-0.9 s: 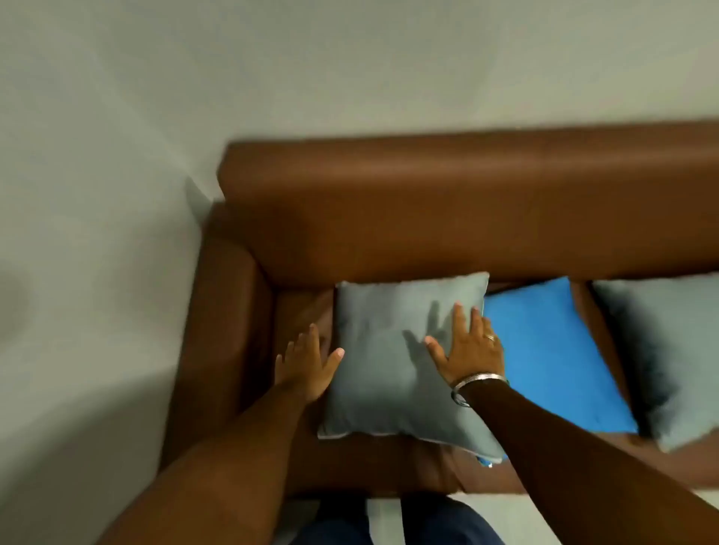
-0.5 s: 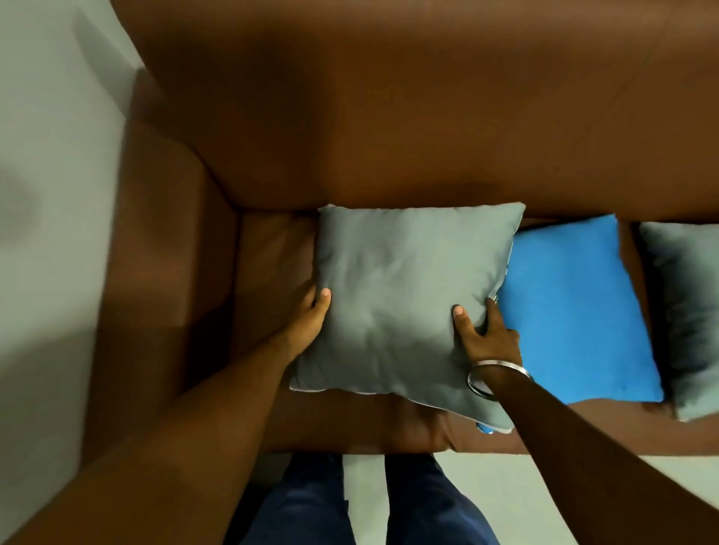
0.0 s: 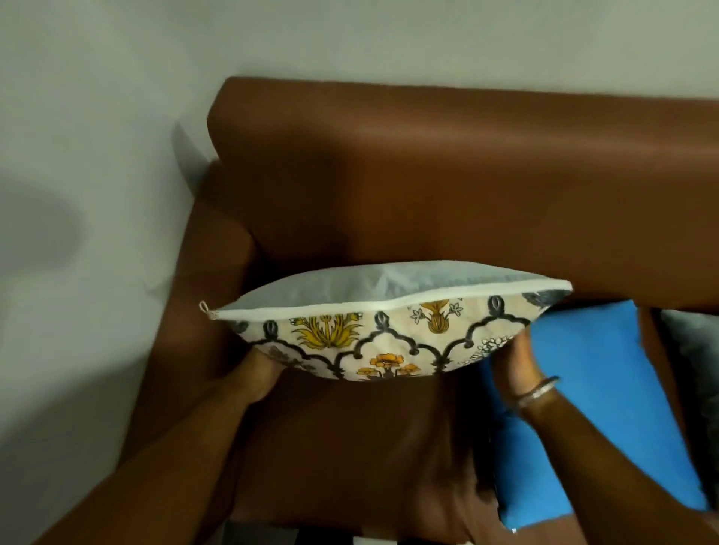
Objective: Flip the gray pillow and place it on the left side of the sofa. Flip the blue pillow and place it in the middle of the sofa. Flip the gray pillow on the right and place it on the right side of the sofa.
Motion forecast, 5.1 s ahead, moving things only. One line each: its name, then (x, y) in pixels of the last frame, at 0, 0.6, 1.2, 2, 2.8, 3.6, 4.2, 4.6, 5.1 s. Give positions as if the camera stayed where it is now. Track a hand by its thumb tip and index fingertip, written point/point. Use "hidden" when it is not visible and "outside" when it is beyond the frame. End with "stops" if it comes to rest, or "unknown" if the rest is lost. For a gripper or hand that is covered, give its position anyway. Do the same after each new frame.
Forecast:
cream floral pillow with gray back: (388, 320) (374, 305) (378, 305) (317, 303) stops
blue pillow with fan pattern: (595, 410) (595, 410) (595, 410) (576, 404) (597, 320) (614, 322) (629, 324) stops
cream floral pillow with gray back: (699, 371) (699, 371) (699, 371) (699, 371) (699, 371) (699, 371) (684, 402) outside outside
left hand: (276, 325)/(293, 322) (261, 264)/(294, 276) (317, 248)/(304, 208) (523, 383)/(499, 368) (559, 334)/(505, 316) (604, 284)/(565, 244) outside outside outside
right hand: (514, 312)/(486, 307) (480, 278)/(457, 285) (429, 263)/(448, 219) (685, 414)/(673, 411) (688, 352)/(708, 312) outside outside outside outside

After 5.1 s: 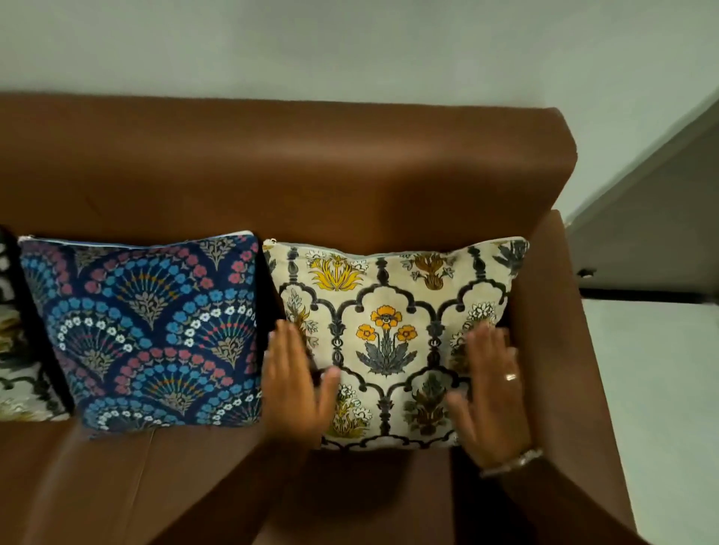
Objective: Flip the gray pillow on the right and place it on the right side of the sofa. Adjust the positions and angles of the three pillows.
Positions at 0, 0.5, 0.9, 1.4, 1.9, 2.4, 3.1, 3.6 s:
cream floral pillow with gray back: (17, 354) (17, 354) (17, 354) (17, 354) (17, 354) (17, 354) (17, 354) (78, 325)
blue pillow with fan pattern: (157, 334) (157, 334) (157, 334) (157, 334) (157, 334) (146, 336) (88, 304) (48, 302)
cream floral pillow with gray back: (391, 343) (391, 349) (390, 343) (392, 330) (410, 313) (387, 329) (387, 329) hidden
left hand: (339, 366)/(303, 324) (327, 296)/(320, 241) (281, 306)/(295, 309) (254, 326)/(318, 321) (277, 332)/(294, 326) (27, 319)/(66, 318) outside/(65, 337) outside
right hand: (445, 379)/(467, 323) (450, 300)/(467, 248) (476, 310)/(473, 305) (497, 299)/(474, 239) (440, 326)/(471, 268) (188, 314)/(256, 312) (44, 297)/(126, 252) outside/(29, 302)

